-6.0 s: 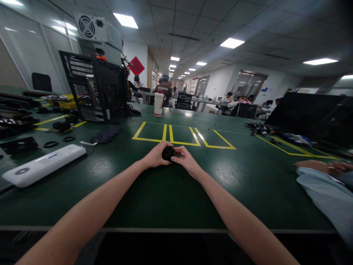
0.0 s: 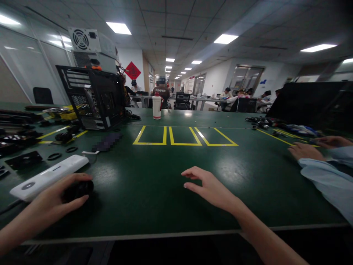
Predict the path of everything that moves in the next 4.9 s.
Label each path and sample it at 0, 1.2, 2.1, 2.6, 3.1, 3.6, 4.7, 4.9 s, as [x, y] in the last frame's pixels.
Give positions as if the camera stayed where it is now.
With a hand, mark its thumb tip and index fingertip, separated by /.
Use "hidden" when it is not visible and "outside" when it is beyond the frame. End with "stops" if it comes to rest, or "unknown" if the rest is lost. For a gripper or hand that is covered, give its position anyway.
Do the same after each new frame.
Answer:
right hand: [186, 185]/[181, 175] [176, 156]/[175, 152] [176, 158]/[175, 154] stops

